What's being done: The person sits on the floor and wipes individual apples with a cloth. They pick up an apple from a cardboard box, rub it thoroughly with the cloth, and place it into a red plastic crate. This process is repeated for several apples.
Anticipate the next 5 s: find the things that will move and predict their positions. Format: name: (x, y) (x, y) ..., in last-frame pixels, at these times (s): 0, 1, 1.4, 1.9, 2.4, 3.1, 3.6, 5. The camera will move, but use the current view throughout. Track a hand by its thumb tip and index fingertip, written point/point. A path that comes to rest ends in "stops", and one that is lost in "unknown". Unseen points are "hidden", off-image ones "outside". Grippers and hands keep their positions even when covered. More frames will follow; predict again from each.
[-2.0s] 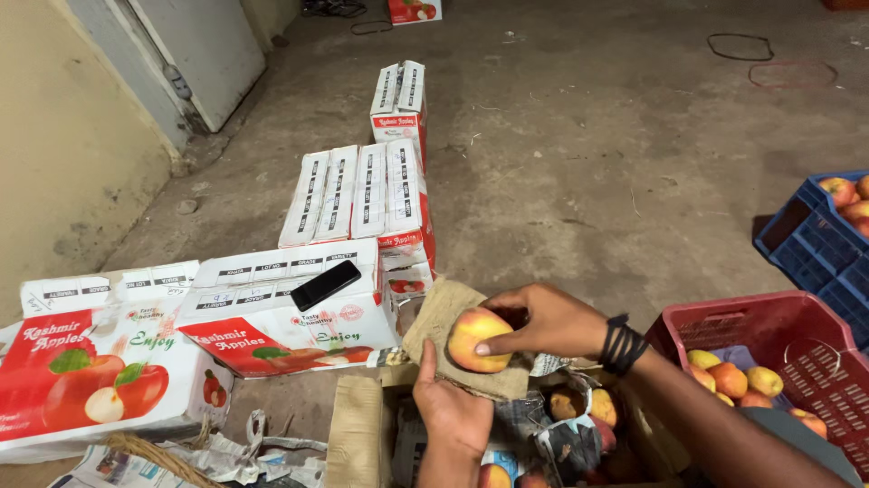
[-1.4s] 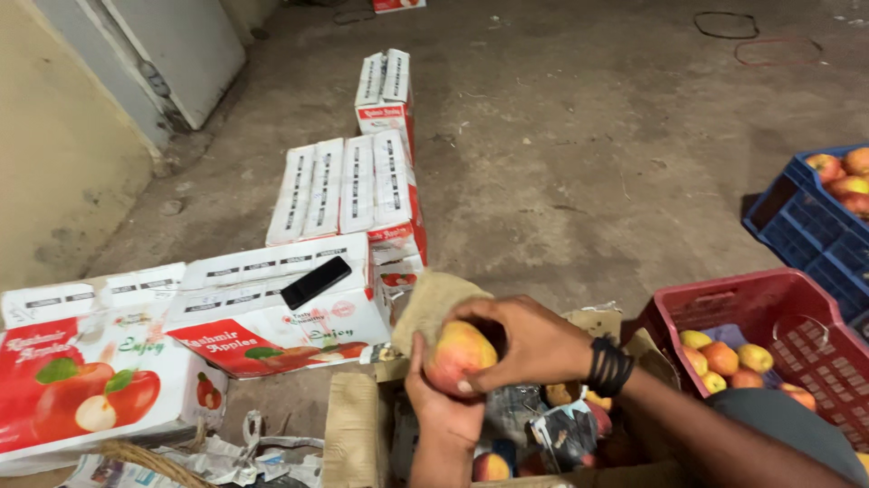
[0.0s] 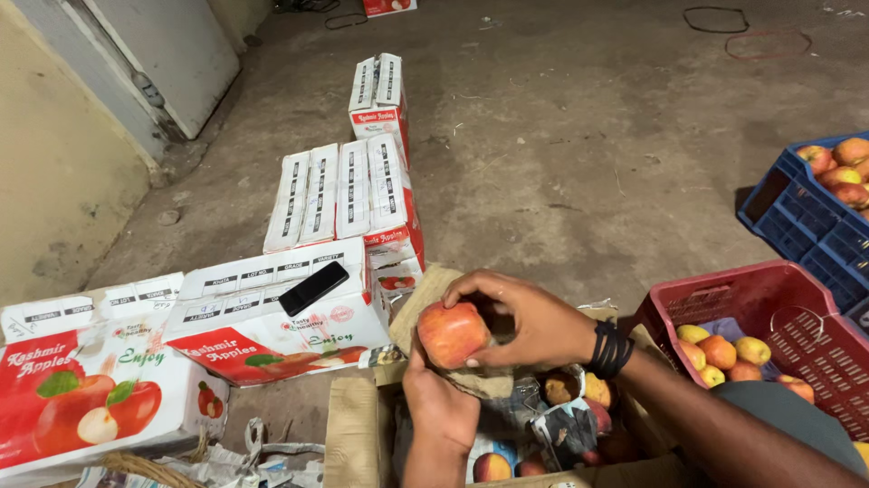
red-yellow apple: (452, 333) (473, 332) (471, 334) (465, 352) (445, 349) (454, 343) (460, 339) (439, 322)
beige cloth: (445, 329) (450, 328) (448, 329) (440, 320) (426, 320) (436, 341) (441, 341) (429, 333)
left hand: (418, 331)/(444, 310) (417, 327)/(451, 307) (417, 332)/(450, 311) (417, 334)/(454, 320) (405, 337)/(437, 318) (410, 337)/(435, 318) (418, 339)/(444, 320) (400, 329)/(426, 310)
right hand: (471, 367)/(448, 305) (476, 361)/(451, 301) (482, 373)/(450, 292) (475, 391)/(448, 321) (453, 388)/(452, 312) (464, 383)/(430, 318) (475, 372)/(454, 310) (451, 355)/(442, 289)

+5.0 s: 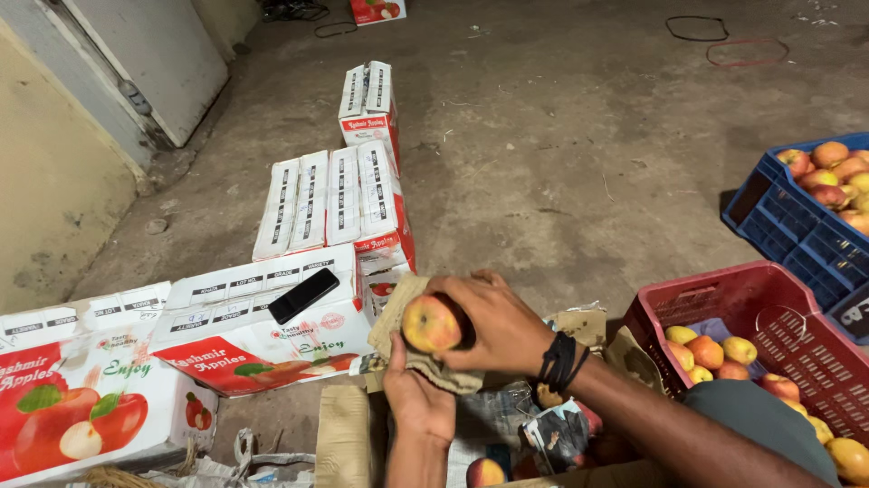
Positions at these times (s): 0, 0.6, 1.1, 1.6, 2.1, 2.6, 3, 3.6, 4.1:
red-yellow apple: (430, 324) (453, 313) (460, 332) (466, 341) (464, 344) (453, 334) (446, 326) (453, 334) (463, 348)
beige cloth: (421, 336) (444, 339) (444, 344) (458, 351) (444, 345) (440, 340) stops
left hand: (391, 332)/(418, 313) (412, 325)/(443, 312) (419, 330)/(451, 323) (428, 339)/(459, 328) (415, 331)/(449, 320) (414, 337)/(441, 319) (410, 328)/(441, 314) (417, 329)/(447, 316) (409, 327)/(448, 317)
right hand: (442, 358)/(433, 291) (453, 353)/(443, 279) (464, 367)/(444, 282) (478, 373)/(447, 305) (480, 382)/(445, 310) (469, 370)/(454, 298) (458, 363)/(438, 287) (463, 368)/(440, 300) (480, 384)/(444, 317)

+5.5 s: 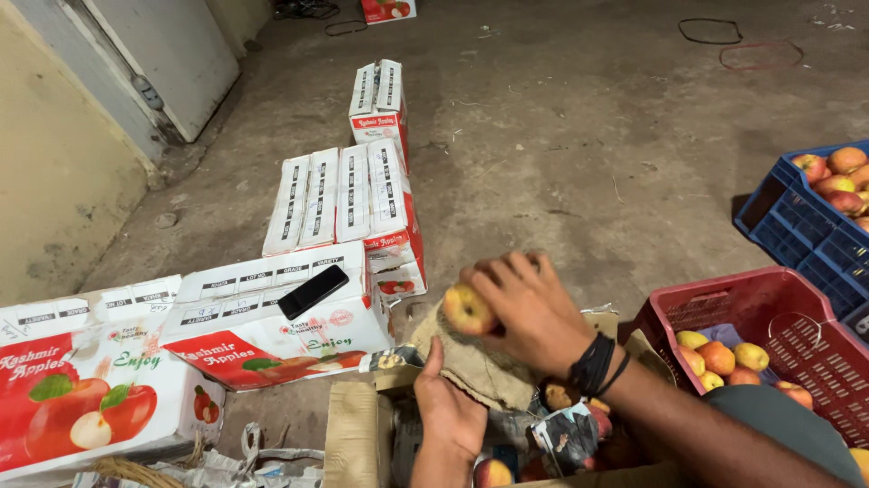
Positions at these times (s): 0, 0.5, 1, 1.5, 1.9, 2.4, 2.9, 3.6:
red-yellow apple: (468, 309) (471, 311) (464, 340) (479, 353) (465, 363) (464, 358) (466, 360) (466, 379)
beige cloth: (472, 357) (464, 351) (457, 349) (460, 358) (450, 360) (448, 359) (446, 351) (433, 338)
left hand: (435, 339)/(466, 321) (427, 339)/(456, 323) (422, 333)/(453, 320) (432, 344)/(465, 330) (420, 354)/(451, 339) (423, 352)/(454, 335) (420, 344)/(454, 328) (419, 350)/(453, 339)
right hand: (476, 341)/(464, 275) (463, 350)/(469, 277) (478, 380)/(438, 305) (491, 389)/(450, 319) (488, 400)/(448, 331) (477, 394)/(459, 320) (480, 395)/(442, 329) (490, 409)/(441, 368)

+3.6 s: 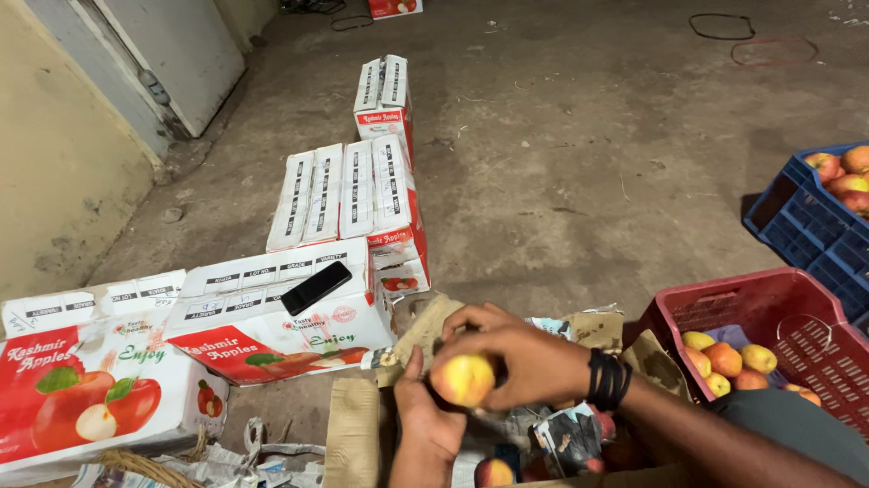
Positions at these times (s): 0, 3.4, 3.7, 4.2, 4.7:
red-yellow apple: (463, 378) (456, 320) (458, 329) (462, 360) (467, 331)
beige cloth: (432, 338) (472, 335) (457, 345) (442, 317) (447, 333)
left hand: (417, 350)/(452, 338) (417, 331)/(450, 308) (424, 339)/(455, 315) (421, 337)/(453, 323) (414, 332)/(440, 309)
right hand: (487, 409)/(438, 367) (608, 379)/(552, 252) (480, 380)/(461, 309) (466, 371)/(456, 309) (471, 362)/(460, 294)

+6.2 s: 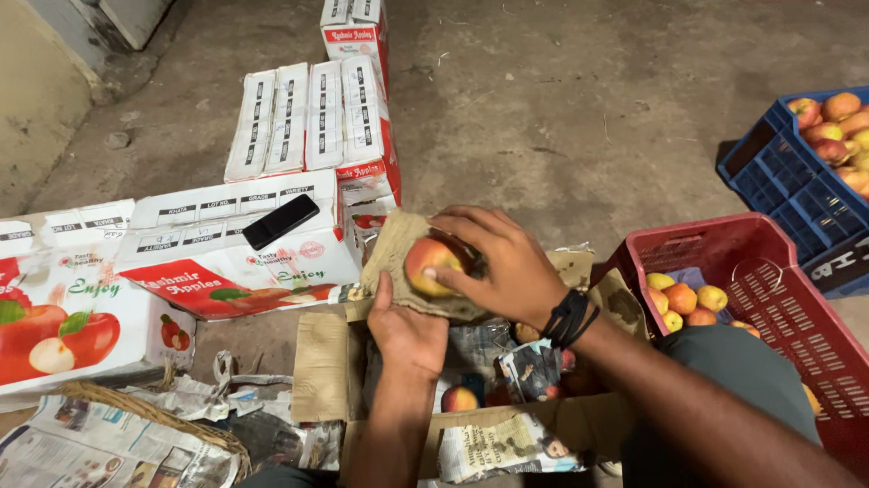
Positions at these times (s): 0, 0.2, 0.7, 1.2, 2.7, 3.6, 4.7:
red-yellow apple: (434, 266) (439, 259) (455, 257) (437, 245) (445, 248) (431, 267) (465, 231)
beige cloth: (418, 267) (413, 263) (421, 259) (426, 261) (427, 258) (419, 261) (442, 249)
left hand: (384, 272)/(411, 247) (382, 270)/(407, 245) (383, 261)/(407, 236) (388, 259)/(421, 234) (387, 263)/(418, 239) (385, 270)/(418, 246) (409, 253)/(436, 233)
right hand: (433, 289)/(433, 229) (442, 291)/(428, 232) (447, 287)/(434, 223) (447, 273)/(432, 214) (441, 280)/(436, 208) (445, 300)/(427, 227) (459, 257)/(455, 199)

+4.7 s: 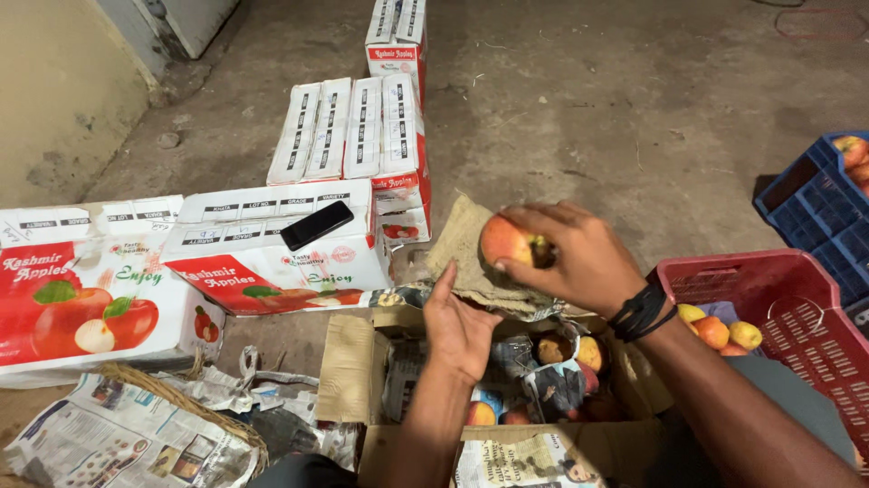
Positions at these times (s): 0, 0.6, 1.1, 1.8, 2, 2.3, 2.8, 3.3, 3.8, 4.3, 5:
red-yellow apple: (511, 244) (508, 256) (499, 272) (496, 259) (489, 288) (488, 286) (488, 283) (494, 290) (497, 269) (485, 265) (485, 308)
beige cloth: (482, 260) (488, 262) (480, 265) (478, 275) (473, 276) (469, 274) (467, 268) (471, 277) (473, 277) (469, 284) (464, 282)
left hand: (451, 261)/(477, 244) (452, 259)/(475, 242) (446, 258)/(476, 246) (443, 269)/(475, 251) (442, 274)/(471, 257) (440, 271)/(471, 259) (441, 265)/(469, 252) (443, 272)/(470, 260) (450, 269)/(476, 257) (445, 273)/(470, 261) (438, 279)/(470, 275)
right hand: (503, 269)/(503, 212) (519, 297)/(502, 219) (512, 306)/(497, 226) (507, 305)/(495, 229) (501, 320)/(483, 241) (499, 318)/(482, 239) (493, 315)/(482, 232) (491, 317)/(476, 250) (496, 300)/(493, 232) (470, 288)/(487, 239) (488, 314)/(473, 255)

